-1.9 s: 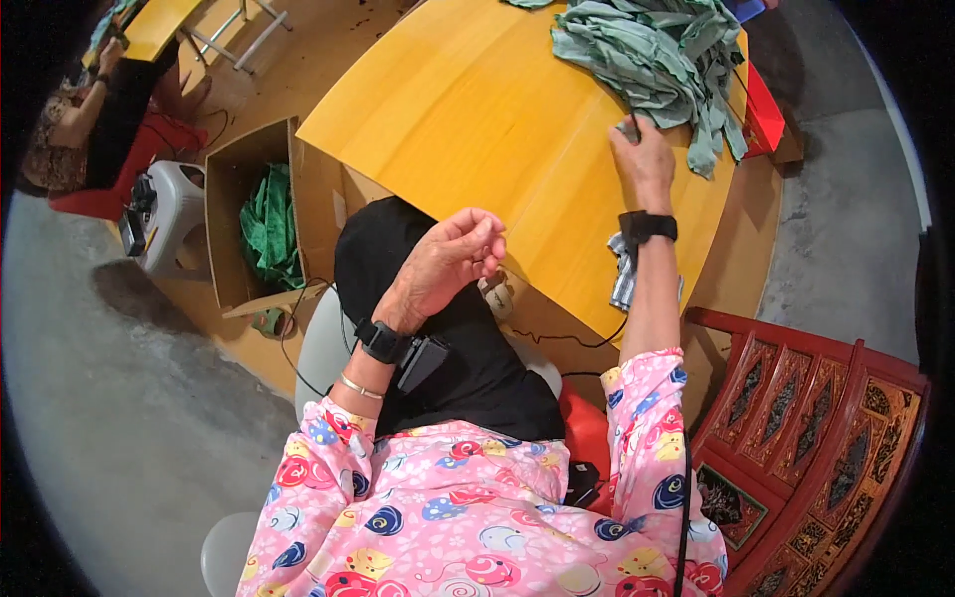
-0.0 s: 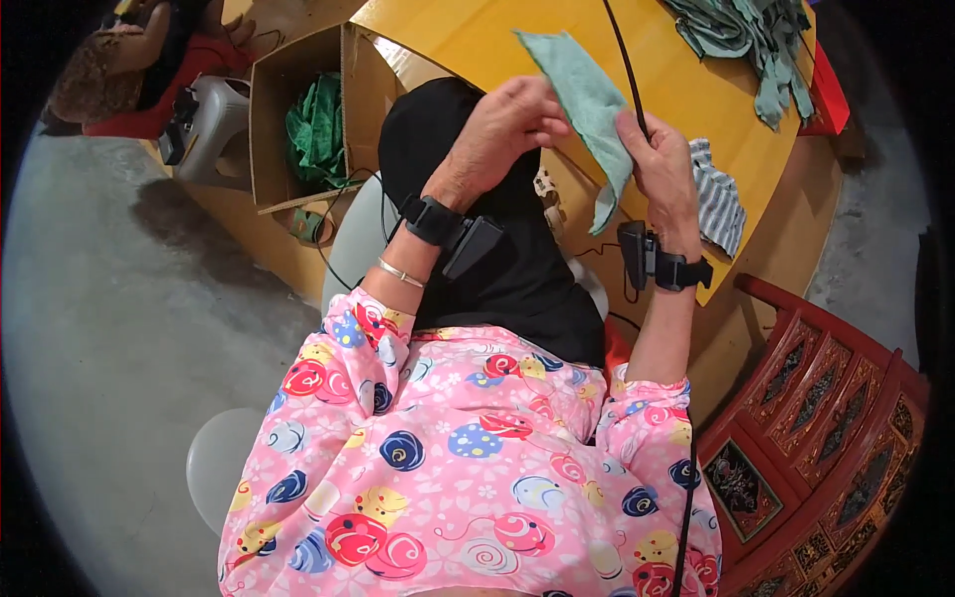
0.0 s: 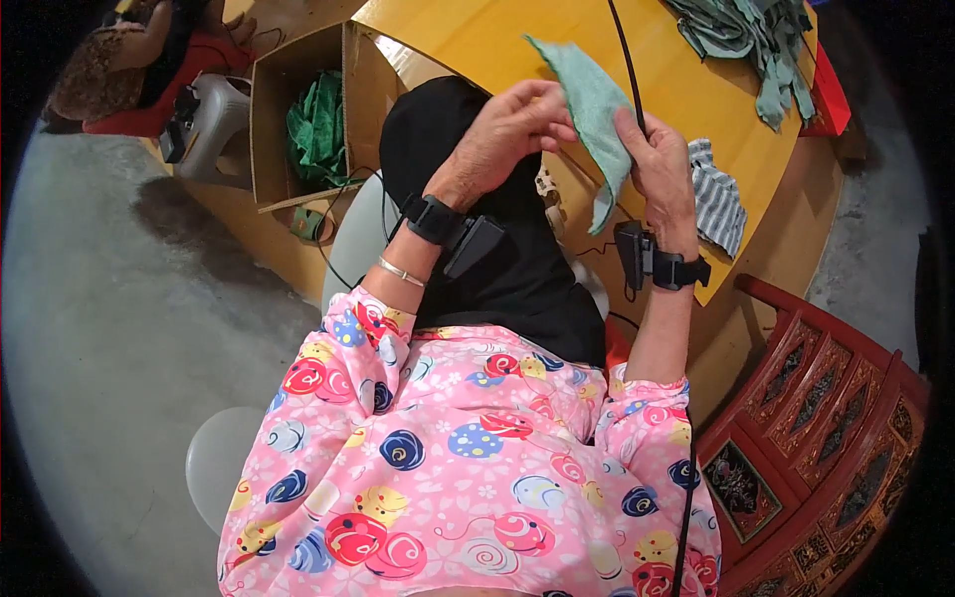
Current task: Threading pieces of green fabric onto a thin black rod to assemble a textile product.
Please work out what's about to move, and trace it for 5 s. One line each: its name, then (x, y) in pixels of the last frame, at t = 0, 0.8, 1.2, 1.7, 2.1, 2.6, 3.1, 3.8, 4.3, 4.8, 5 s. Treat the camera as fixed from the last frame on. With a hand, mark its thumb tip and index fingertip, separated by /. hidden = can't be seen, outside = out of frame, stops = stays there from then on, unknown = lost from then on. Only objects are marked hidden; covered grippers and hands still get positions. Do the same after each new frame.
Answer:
light green fabric piece: (595, 107) (588, 113) (590, 113) (587, 107) (577, 95) (545, 74) (575, 108) stops
thin black rod: (631, 78) (619, 82) (622, 85) (615, 76) (602, 58) (564, 69) (583, 73) (573, 89) (591, 90) stops
left hand: (541, 89)/(560, 90) (567, 124)/(569, 96) (565, 121)/(566, 93) (565, 116)/(572, 105) (556, 107)/(561, 117) (566, 107)/(571, 114) (570, 114)/(572, 121) (566, 115)/(575, 119) (567, 114)/(571, 121) (574, 130)/(574, 135) (573, 128)/(576, 135)
right hand: (620, 111)/(604, 121) (607, 106)/(594, 114) (609, 108)/(598, 118) (602, 101)/(595, 111) (596, 88)/(602, 95) (581, 113)/(589, 104) (592, 111)/(596, 112) (592, 127)/(595, 135) (594, 122)/(597, 130) stops

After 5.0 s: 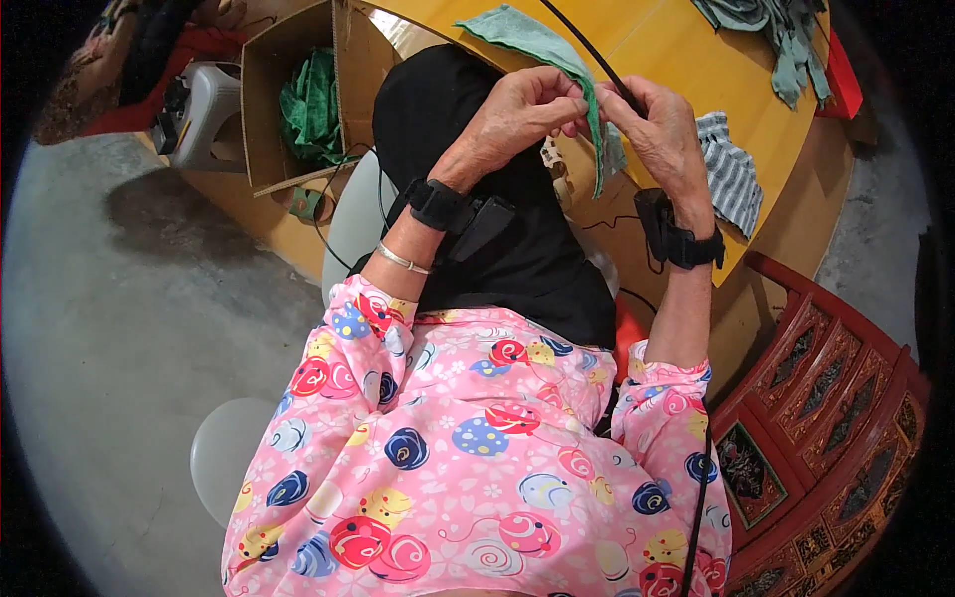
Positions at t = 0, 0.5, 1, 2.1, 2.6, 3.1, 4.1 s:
light green fabric piece: (586, 84) (584, 81) (590, 82) (584, 77) (573, 78) (573, 70) (574, 68)
thin black rod: (597, 57) (582, 56) (597, 54) (580, 49) (585, 49) (598, 37) (589, 33)
left hand: (585, 100)/(588, 108) (574, 80)/(582, 94) (576, 83)/(582, 92) (576, 83)/(583, 90) (563, 83)/(558, 81) (559, 85)/(561, 80) (563, 74)/(567, 82)
right hand: (606, 88)/(609, 99) (603, 97)/(608, 98) (607, 95)/(612, 95) (596, 86)/(603, 85) (585, 87)/(580, 93) (587, 74)/(578, 79) (588, 83)/(580, 83)

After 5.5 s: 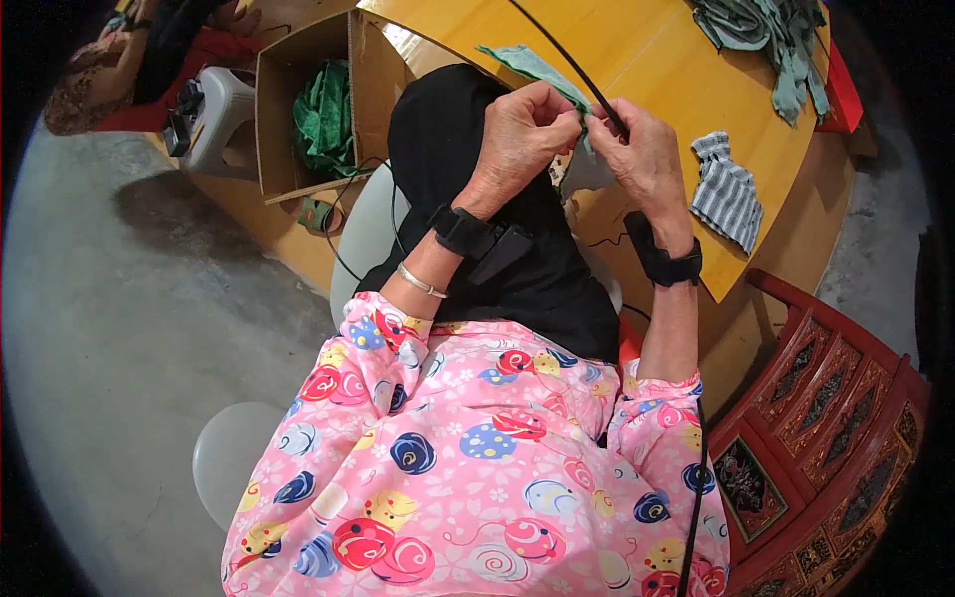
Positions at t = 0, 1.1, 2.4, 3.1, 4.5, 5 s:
light green fabric piece: (575, 100) (580, 94) (579, 106) (568, 111) (598, 122) (599, 120)
thin black rod: (577, 72) (592, 61) (632, 53) (626, 86) (643, 65) (652, 96)
left hand: (578, 116)/(574, 120) (569, 113)/(562, 115) (564, 100)/(569, 90) (546, 86)/(568, 79) (588, 117)/(590, 112) (580, 108)/(582, 111)
right hand: (590, 117)/(595, 118) (591, 120)/(588, 127) (617, 90)/(610, 87) (623, 130)/(609, 126) (623, 98)/(610, 89) (636, 107)/(620, 108)

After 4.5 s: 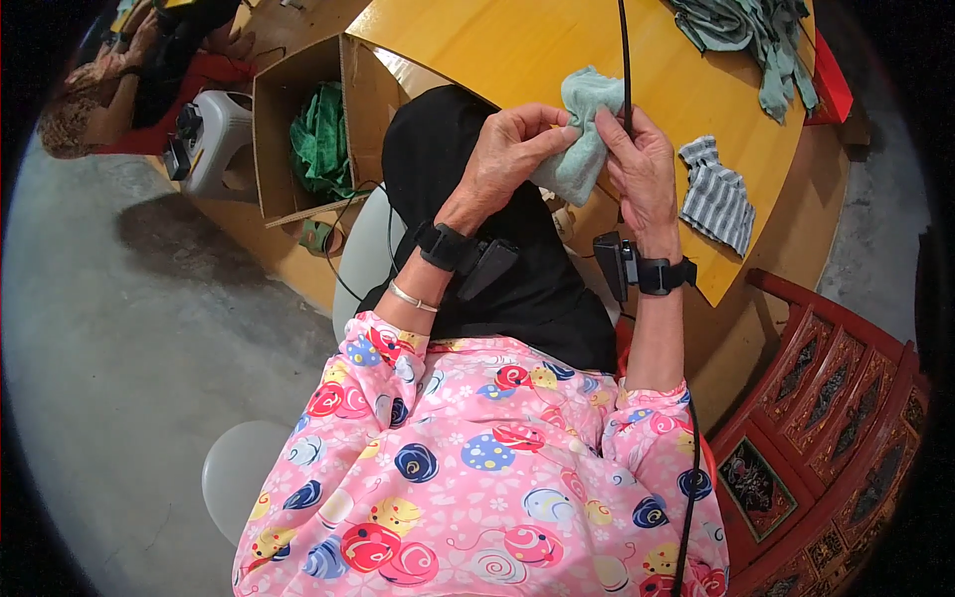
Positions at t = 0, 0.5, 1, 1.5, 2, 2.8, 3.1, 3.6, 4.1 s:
light green fabric piece: (585, 137) (585, 135) (585, 138) (582, 141) (578, 134) (573, 136) (569, 135) stops
thin black rod: (627, 78) (637, 108) (604, 93) (588, 78) (591, 80) (597, 86) (580, 89) (579, 87) (588, 83)
right hand: (608, 111)/(595, 103) (622, 119)/(606, 122) (598, 134)/(580, 139) (594, 133)/(567, 140) (582, 140)/(573, 143) (580, 143)/(582, 144) (577, 145)/(578, 144) (574, 136)/(569, 139) (568, 134)/(566, 122)

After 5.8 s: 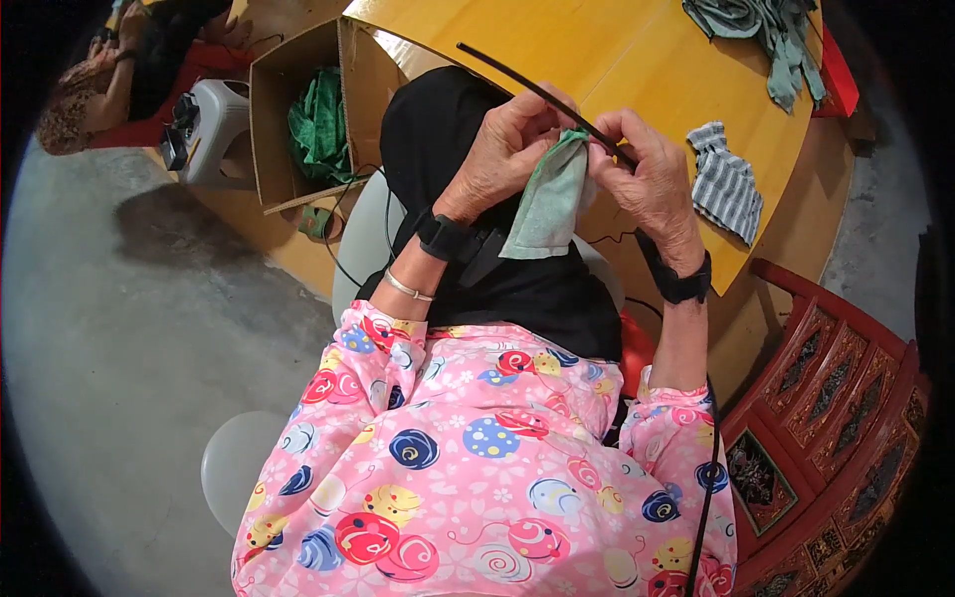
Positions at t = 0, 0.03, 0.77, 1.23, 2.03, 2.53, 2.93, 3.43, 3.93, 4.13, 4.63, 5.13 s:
light green fabric piece: (554, 187) (553, 187) (559, 183) (567, 181) (560, 163) (572, 159) (570, 163) (554, 142) (552, 133) (555, 126) (552, 128) (550, 141)
thin black rod: (555, 101) (553, 105) (544, 119) (567, 82) (559, 76) (599, 67) (616, 72) (597, 63) (599, 53) (606, 66) (605, 145) (591, 158)
left hand: (564, 136)/(576, 117) (564, 136)/(576, 117) (566, 135)/(574, 125) (571, 142)/(570, 120) (557, 130)/(553, 114) (562, 125)/(562, 109) (575, 122)/(574, 117) (563, 108)/(555, 91) (556, 101)/(550, 88) (545, 96)/(541, 81) (538, 89)/(533, 80) (542, 94)/(550, 82)
right hand: (591, 148)/(600, 133) (591, 148)/(600, 133) (588, 149)/(605, 129) (591, 131)/(604, 118) (578, 128)/(580, 113) (586, 112)/(596, 102) (588, 115)/(598, 105) (571, 95)/(582, 88) (582, 93)/(579, 83) (635, 131)/(620, 101) (641, 209)/(633, 173) (621, 212)/(613, 178)

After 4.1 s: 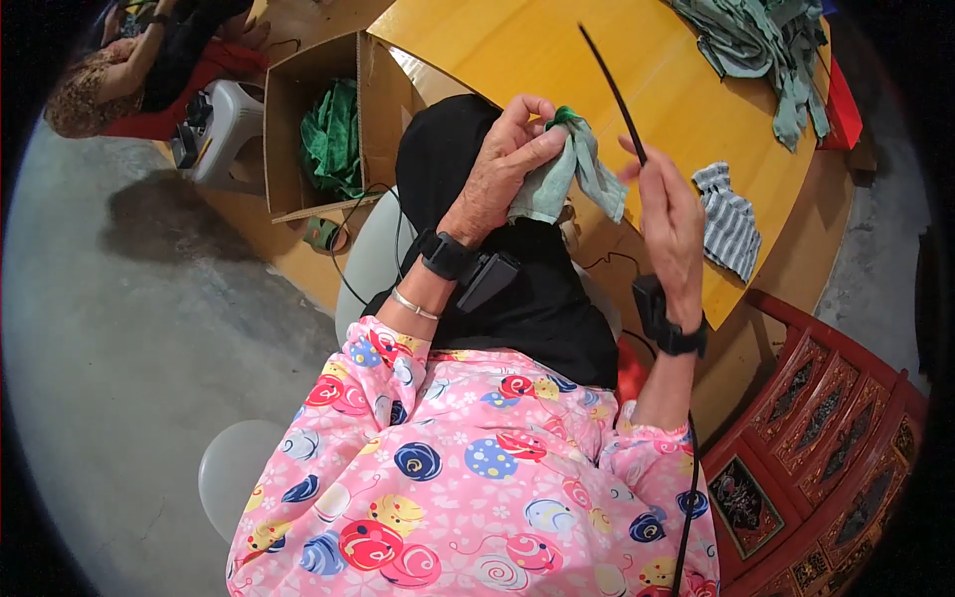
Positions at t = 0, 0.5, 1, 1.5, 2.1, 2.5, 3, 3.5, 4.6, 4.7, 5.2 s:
light green fabric piece: (567, 161) (565, 163) (562, 175) (553, 168) (557, 158) (560, 147) (546, 148) (542, 156) (556, 149) stops
thin black rod: (621, 104) (614, 180) (599, 192) (584, 190) (582, 189) (586, 170) (580, 178) (583, 185) (588, 192) (590, 198) (604, 224)
left hand: (561, 131)/(557, 116) (554, 124)/(549, 114) (558, 129)/(566, 117) (536, 124)/(566, 119) (539, 129)/(583, 129) (510, 108)/(559, 84) (504, 95)/(551, 96) (513, 102)/(562, 108) (521, 102)/(571, 109) (521, 104)/(567, 110) (513, 99)/(559, 102)
right hand: (644, 170)/(631, 140) (644, 245)/(638, 209) (624, 246)/(619, 213) (606, 238)/(597, 207) (594, 222)/(583, 193) (603, 219)/(596, 185) (610, 239)/(605, 204) (617, 246)/(611, 212) (603, 225)/(602, 198) (605, 228)/(605, 204) (609, 234)/(608, 210)

